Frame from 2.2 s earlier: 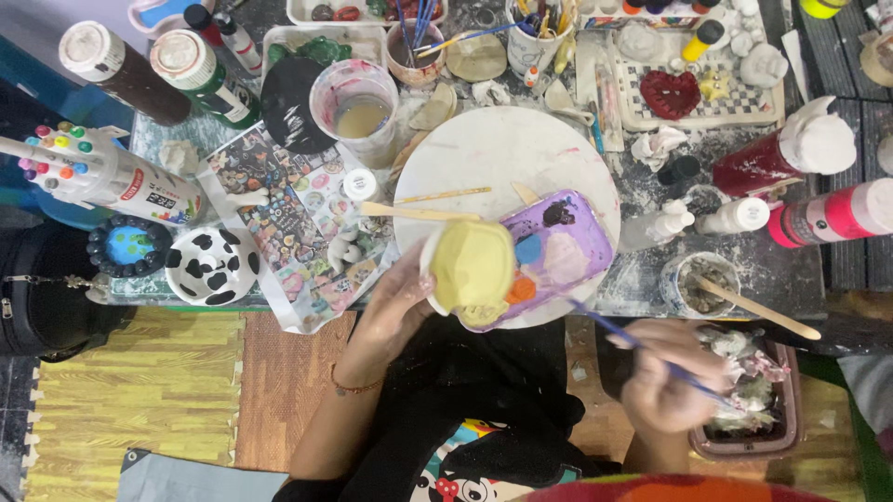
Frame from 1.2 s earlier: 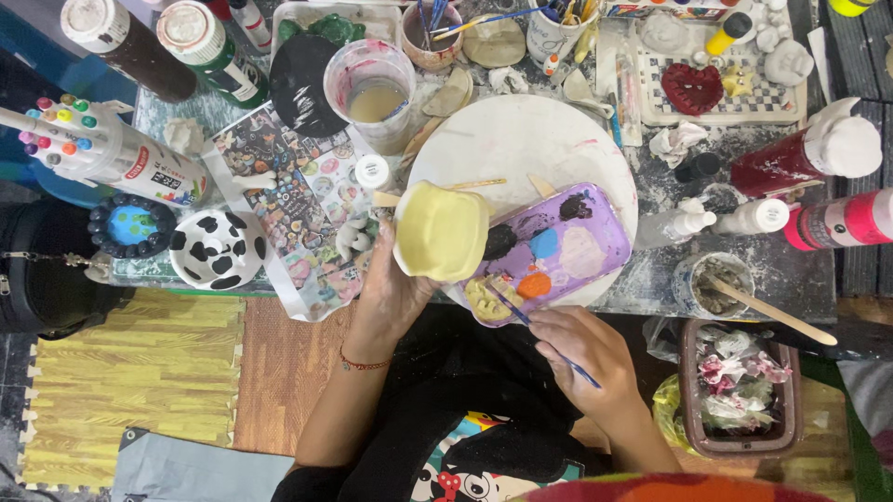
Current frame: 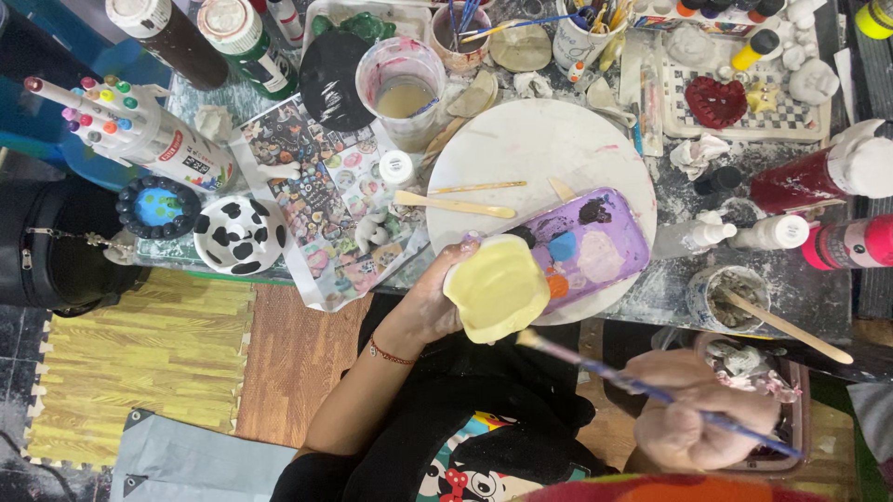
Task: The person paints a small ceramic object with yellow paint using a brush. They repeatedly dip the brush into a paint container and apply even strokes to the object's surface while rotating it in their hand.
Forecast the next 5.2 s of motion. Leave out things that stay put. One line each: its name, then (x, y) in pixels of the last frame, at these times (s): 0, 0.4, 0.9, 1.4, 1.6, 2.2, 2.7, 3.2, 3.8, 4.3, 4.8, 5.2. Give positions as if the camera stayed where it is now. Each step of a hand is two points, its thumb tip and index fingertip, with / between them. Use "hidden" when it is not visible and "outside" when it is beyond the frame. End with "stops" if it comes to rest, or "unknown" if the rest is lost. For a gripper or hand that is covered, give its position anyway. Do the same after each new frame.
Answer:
small yellow and white ceramic dish: (495, 289) (495, 293) (501, 301) (500, 302) (501, 301) (502, 301) (503, 304) (497, 307) (494, 295) (490, 295) (502, 297) (503, 297)
blue-handled paintbrush: (656, 393) (690, 383) (719, 386) (713, 374) (677, 424) (675, 425) (706, 408) (727, 381) (681, 408) (692, 385) (694, 366) (689, 389)
left hand: (469, 243)/(514, 253) (469, 246)/(514, 258) (473, 254)/(515, 264) (476, 252)/(516, 266) (474, 254)/(515, 268) (475, 255)/(516, 266) (477, 257)/(517, 267) (478, 256)/(518, 273) (476, 245)/(517, 265) (468, 248)/(510, 262) (462, 312)/(489, 265) (471, 329)/(481, 270)
right hand: (676, 393)/(699, 390) (703, 397)/(711, 385) (700, 399)/(692, 389) (707, 388)/(720, 375) (687, 435)/(684, 420) (663, 445)/(677, 441) (697, 427)/(712, 409) (686, 398)/(697, 391) (680, 418)/(699, 406) (725, 390)/(726, 366) (730, 382)/(728, 366) (717, 401)/(717, 378)

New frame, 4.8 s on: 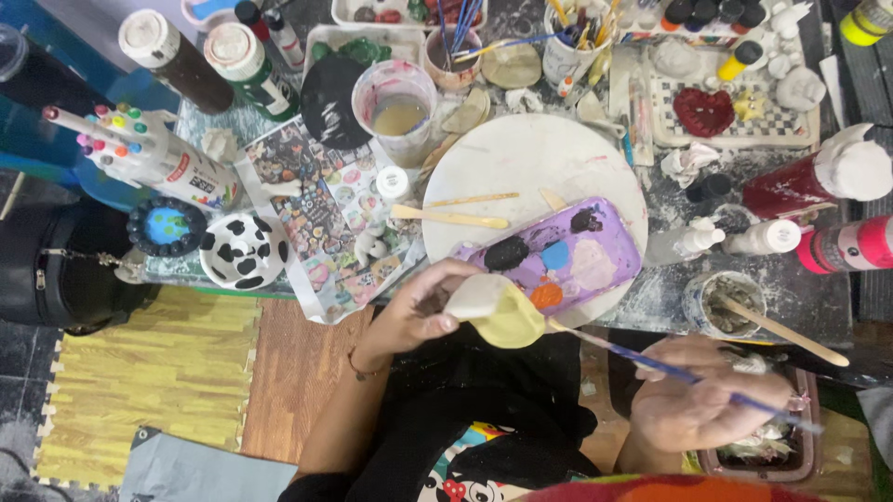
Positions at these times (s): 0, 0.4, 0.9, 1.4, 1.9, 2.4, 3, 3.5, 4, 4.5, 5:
small yellow and white ceramic dish: (494, 308) (496, 308) (497, 302) (515, 296) (511, 287) (508, 281) (506, 278) (502, 276) stops
blue-handled paintbrush: (681, 374) (677, 396) (680, 380) (638, 376) (614, 371) (614, 370) (615, 368) (597, 388) (594, 352) (590, 391) (615, 384)
left hand: (454, 323)/(482, 277) (464, 340)/(474, 282) (460, 335)/(466, 279) (486, 334)/(479, 287) (496, 325)/(476, 282) (497, 321)/(474, 281) (502, 321)/(474, 276) (504, 327)/(468, 284) (502, 322)/(470, 282) (504, 328)/(468, 286) (493, 326)/(459, 284)
right hand: (716, 389)/(714, 373) (703, 407)/(704, 385) (686, 396)/(691, 388) (622, 390)/(635, 362) (605, 367)/(619, 361) (600, 372)/(609, 367) (606, 363)/(610, 360) (593, 374)/(601, 368) (587, 353)/(597, 356) (572, 375)/(582, 380) (611, 386)/(617, 375)

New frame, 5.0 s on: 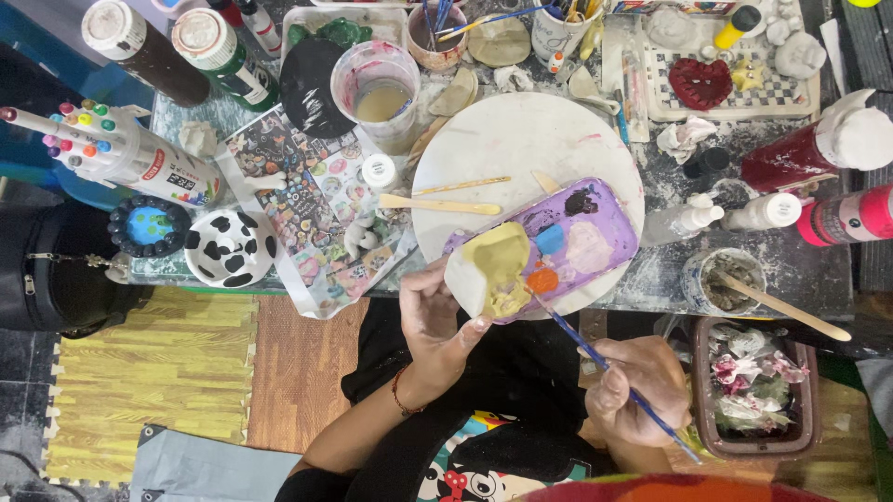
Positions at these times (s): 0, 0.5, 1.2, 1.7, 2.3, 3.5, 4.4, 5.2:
small yellow and white ceramic dish: (487, 268) (513, 309) (521, 302) (514, 287) (511, 282) (520, 299) (516, 312) (537, 290)
blue-handled paintbrush: (610, 372) (687, 348) (618, 401) (665, 374) (679, 397) (679, 366) (686, 368) (604, 374)
left hand: (484, 319)/(447, 277) (512, 354)/(487, 300) (518, 350)/(495, 307) (512, 337)/(498, 302) (507, 332)/(499, 301) (520, 347)/(493, 306) (515, 359)/(490, 306) (494, 310)/(508, 245)
right hand: (606, 374)/(611, 363) (735, 354)/(718, 348) (634, 422)/(640, 420) (664, 392)/(652, 368) (687, 399)/(685, 374) (721, 390)/(714, 376) (732, 376)/(711, 366) (602, 386)/(589, 370)

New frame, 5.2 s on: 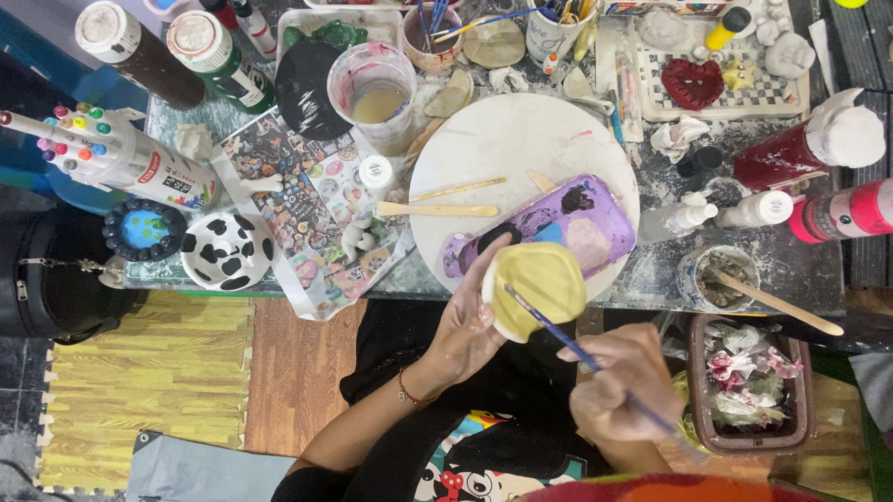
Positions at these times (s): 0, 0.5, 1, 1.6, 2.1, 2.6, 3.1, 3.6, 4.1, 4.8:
small yellow and white ceramic dish: (533, 289) (530, 288) (521, 284) (515, 279) (511, 279) (513, 283) (506, 290) (504, 292) (509, 289) (426, 244)
blue-handled paintbrush: (600, 371) (630, 358) (598, 367) (572, 350) (609, 368) (614, 369) (607, 394) (626, 382) (618, 401) (595, 341)
left hand: (490, 309)/(503, 244) (485, 312)/(507, 255) (473, 300)/(506, 246) (466, 300)/(496, 250) (464, 300)/(490, 246) (476, 315)/(490, 246) (464, 328)/(485, 252) (463, 331)/(485, 253) (460, 316)/(486, 251) (365, 254)/(413, 214)
right hand: (599, 383)/(585, 367) (624, 356)/(606, 345) (594, 367)/(585, 368) (562, 343)/(572, 342) (605, 362)/(600, 358) (609, 355)/(607, 352) (612, 412)/(589, 379) (620, 404)/(600, 374) (606, 421)/(612, 392) (593, 335)/(599, 328)

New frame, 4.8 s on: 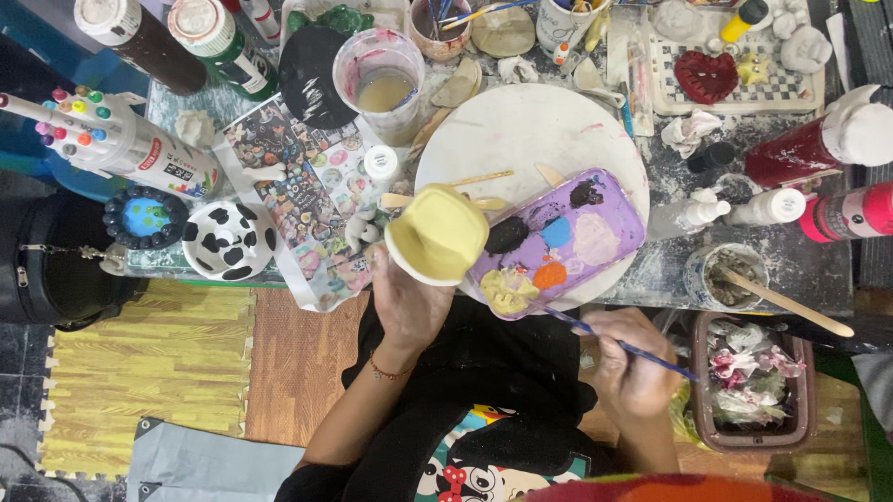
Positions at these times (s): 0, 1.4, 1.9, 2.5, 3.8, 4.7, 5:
small yellow and white ceramic dish: (437, 236) (507, 261) (506, 263) (510, 262) (512, 256) stops
blue-handled paintbrush: (607, 339) (567, 372) (580, 385) (581, 365) (605, 378) (588, 376) (594, 376)
left hand: (374, 245)/(423, 206) (456, 260)/(489, 217) (457, 260)/(488, 218) (463, 261)/(493, 218) (464, 250)/(496, 209) (461, 252)/(487, 210) (461, 249)/(494, 209)
right hand: (605, 332)/(612, 325) (570, 383)/(567, 367) (598, 388)/(603, 372) (589, 374)/(594, 345) (614, 394)/(610, 372) (581, 385)/(601, 395) (583, 411)/(599, 400)

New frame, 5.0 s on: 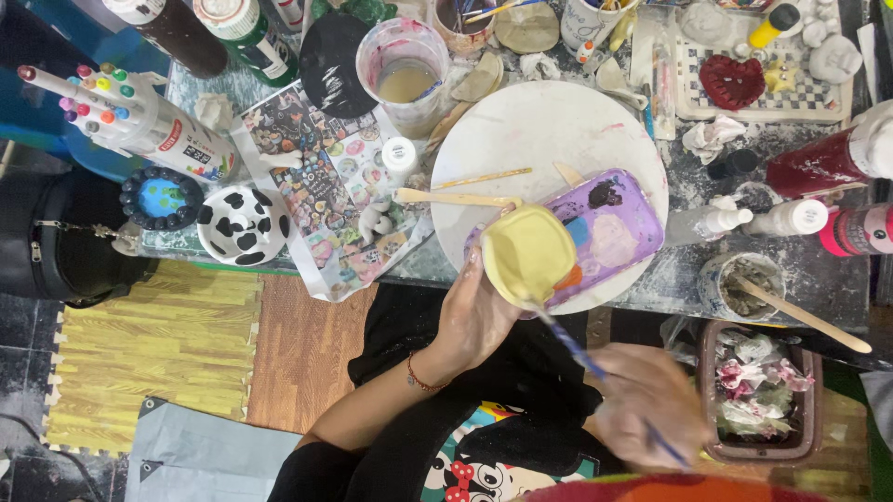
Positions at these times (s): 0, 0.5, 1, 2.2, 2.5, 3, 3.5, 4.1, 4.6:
small yellow and white ceramic dish: (527, 255) (529, 259) (529, 262) (522, 258) (520, 254) (523, 251) (513, 246) (497, 234) (519, 248)
blue-handled paintbrush: (606, 381) (598, 393) (631, 398) (648, 370) (652, 371) (651, 365) (633, 354) (673, 357) (631, 329)
left hand: (478, 248)/(512, 208) (479, 248)/(515, 211) (475, 245)/(522, 217) (469, 241)/(517, 211) (465, 242)/(508, 208) (469, 245)/(517, 221) (462, 246)/(506, 219) (449, 239)/(487, 209) (470, 253)/(508, 226)
right hand: (594, 415)/(610, 405) (610, 408)/(608, 397) (675, 421)/(659, 395) (687, 391)/(679, 366) (623, 382)/(657, 366) (685, 384)/(675, 363) (660, 351)/(637, 336) (706, 375)/(703, 350) (556, 340)/(629, 351)

